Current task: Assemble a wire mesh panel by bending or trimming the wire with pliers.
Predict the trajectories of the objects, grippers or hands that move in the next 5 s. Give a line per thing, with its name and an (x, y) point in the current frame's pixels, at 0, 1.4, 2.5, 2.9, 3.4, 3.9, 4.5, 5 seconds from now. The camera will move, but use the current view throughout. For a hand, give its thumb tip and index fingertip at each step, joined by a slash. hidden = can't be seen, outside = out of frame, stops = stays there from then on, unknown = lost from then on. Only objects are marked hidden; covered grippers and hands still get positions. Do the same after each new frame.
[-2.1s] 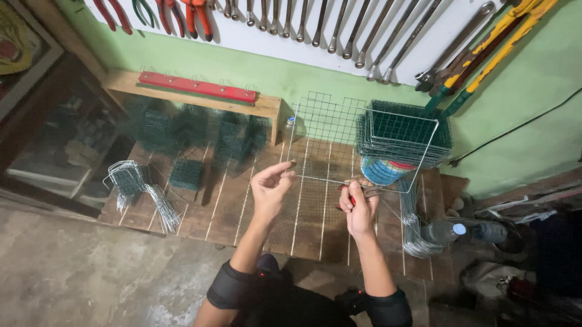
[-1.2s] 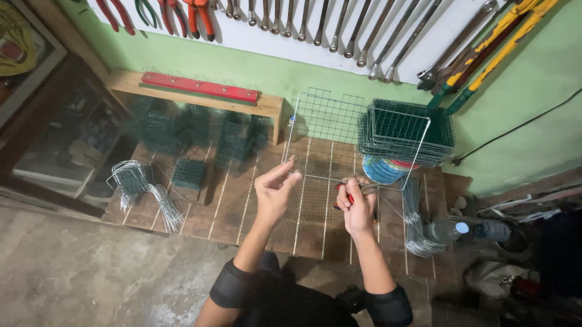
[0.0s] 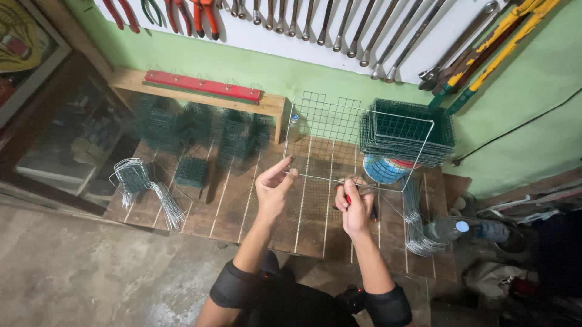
small red-handled pliers: (352, 193) (347, 200) (353, 205) (354, 205) (355, 205) (351, 205) (351, 203) (343, 203)
left hand: (293, 175)/(290, 158) (295, 176)/(284, 157) (305, 179)/(286, 155) (305, 181)/(287, 157) (319, 192)/(306, 162) (315, 182)/(297, 159) (321, 192)/(298, 154) (316, 181)/(291, 150)
right hand: (350, 181)/(347, 184) (341, 186)/(340, 193) (349, 190)/(347, 198) (352, 190)/(350, 198) (353, 190)/(351, 200) (346, 190)/(345, 200) (348, 188)/(347, 199) (340, 187)/(336, 195)

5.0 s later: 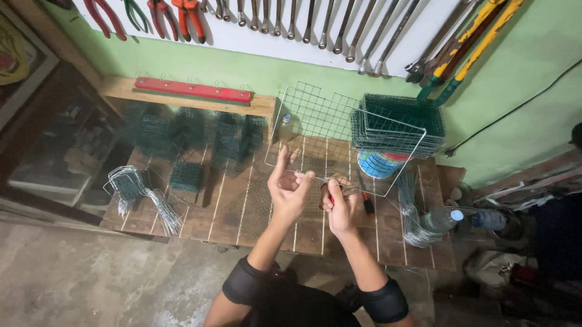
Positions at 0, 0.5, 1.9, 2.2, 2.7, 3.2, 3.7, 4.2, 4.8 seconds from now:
wire mesh panel with silver frame: (340, 141) (328, 137) (291, 133) (289, 132) (285, 133) (283, 132) (276, 124) (272, 125) (265, 128)
small red-handled pliers: (337, 194) (331, 190) (292, 189) (294, 190) (297, 189) (299, 186) (315, 183) (313, 183) (305, 185)
left hand: (309, 174)/(283, 146) (308, 183)/(287, 146) (271, 170)/(236, 137) (271, 170)/(237, 138) (274, 176)/(259, 146) (264, 169)/(254, 143) (259, 161)/(255, 138) (273, 177)/(265, 143) (265, 166)/(258, 144)
right hand: (333, 179)/(330, 187) (327, 176)/(325, 183) (290, 173)/(289, 183) (290, 175)/(286, 178) (295, 175)/(295, 168) (292, 174)/(290, 167) (318, 169)/(316, 159) (310, 170)/(305, 173) (300, 172)/(297, 177)

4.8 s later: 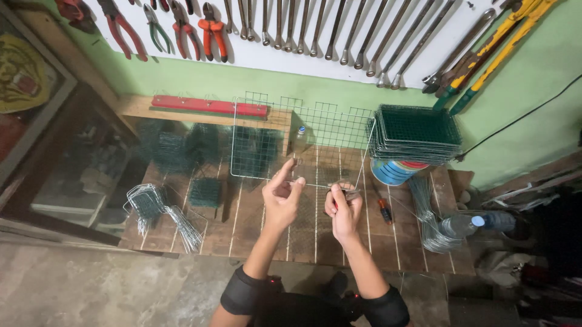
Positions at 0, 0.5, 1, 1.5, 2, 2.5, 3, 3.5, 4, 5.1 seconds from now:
wire mesh panel with silver frame: (300, 144) (301, 145) (299, 144) (300, 144) (301, 143) (299, 144) (302, 147) (310, 145) (315, 146) (342, 150)
small red-handled pliers: (341, 198) (343, 198) (338, 200) (340, 202) (339, 202) (340, 202) (344, 200) (348, 201) (353, 203) (378, 202)
left hand: (302, 181)/(293, 159) (308, 193)/(291, 156) (304, 185)/(287, 157) (313, 194)/(282, 152) (313, 186)/(281, 151) (317, 190)/(279, 153) (313, 195)/(268, 153) (296, 182)/(279, 156) (301, 185)/(287, 159) (348, 190)/(327, 162)
right hand: (335, 186)/(332, 191) (338, 186)/(335, 190) (331, 188)/(330, 194) (335, 188)/(334, 195) (334, 190)/(332, 197) (334, 191)/(332, 196) (340, 188)/(340, 191) (342, 188)/(345, 192) (349, 189)/(347, 196) (364, 194)/(366, 192)

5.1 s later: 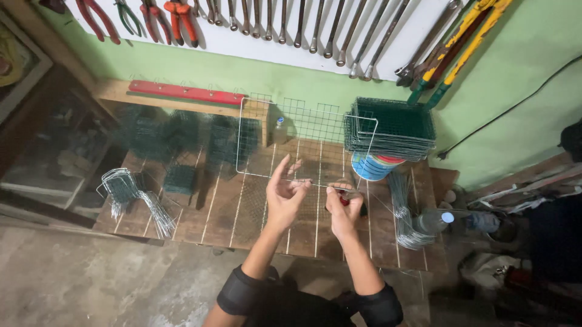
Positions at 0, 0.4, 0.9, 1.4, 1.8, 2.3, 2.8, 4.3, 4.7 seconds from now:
wire mesh panel with silver frame: (305, 144) (307, 147) (302, 148) (298, 148) (287, 145) (296, 143) (291, 135) (295, 136) (297, 131)
left hand: (307, 184)/(288, 156) (309, 186)/(291, 158) (312, 188)/(296, 161) (313, 191)/(299, 162) (302, 187)/(292, 163) (317, 202)/(311, 169) (312, 194)/(304, 171) (328, 202)/(306, 169) (328, 199)/(311, 170)
right hand: (328, 189)/(330, 187) (330, 191)/(332, 190) (327, 191)/(329, 191) (324, 193)/(326, 192) (330, 195)/(328, 185) (343, 185)/(340, 195) (335, 187)/(335, 196) (338, 187)/(334, 199) (335, 189)/(333, 202)

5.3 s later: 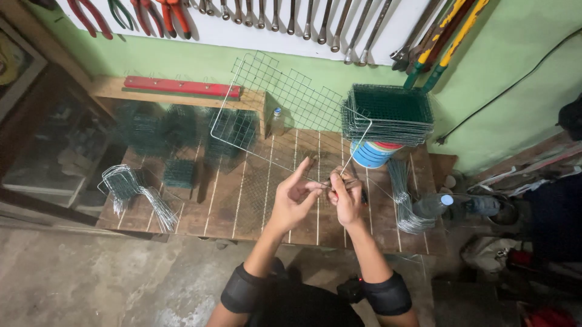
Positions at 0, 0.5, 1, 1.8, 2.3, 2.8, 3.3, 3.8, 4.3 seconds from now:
wire mesh panel with silver frame: (289, 123) (289, 124) (295, 121) (293, 124) (293, 126) (290, 127) (279, 130) (276, 121) (274, 109)
small red-handled pliers: (342, 186) (343, 188) (343, 188) (341, 190) (337, 191) (335, 191) (324, 193) (320, 191) (329, 163)
left hand: (318, 193)/(308, 158) (319, 190)/(307, 159) (322, 185)/(305, 156) (316, 184)/(310, 162) (310, 187)/(306, 162) (312, 188)/(303, 161) (303, 191)/(296, 161) (298, 187)/(294, 157) (263, 180)/(262, 135)
right hand: (335, 175)/(332, 180) (336, 177)/(332, 182) (335, 178)/(333, 188) (332, 180)/(329, 186) (328, 181)/(327, 192) (325, 181)/(327, 194) (313, 184)/(316, 197) (308, 181)/(307, 194) (319, 154)/(312, 153)

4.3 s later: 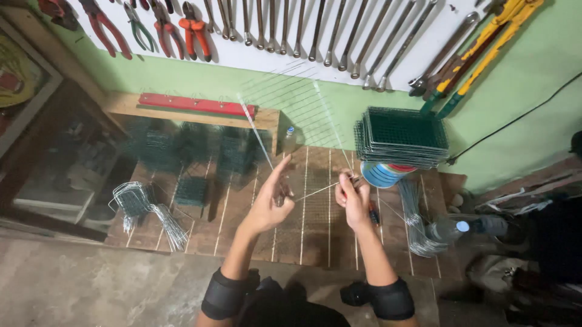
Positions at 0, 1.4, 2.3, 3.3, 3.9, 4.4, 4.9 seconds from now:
wire mesh panel with silver frame: (300, 132) (303, 119) (306, 125) (312, 126) (315, 123) (306, 125) (308, 127)
small red-handled pliers: (352, 184) (334, 191) (336, 198) (334, 202) stops
left hand: (290, 201)/(289, 157) (273, 189)/(270, 165) (279, 196)/(273, 164) (281, 199)/(271, 164) (278, 184)/(268, 162) (274, 188)/(268, 164) (277, 196)/(268, 163)
right hand: (342, 175)/(334, 173) (326, 178)/(320, 181) (331, 183)/(327, 188) (329, 188)/(324, 193) (324, 190)/(317, 190) stops

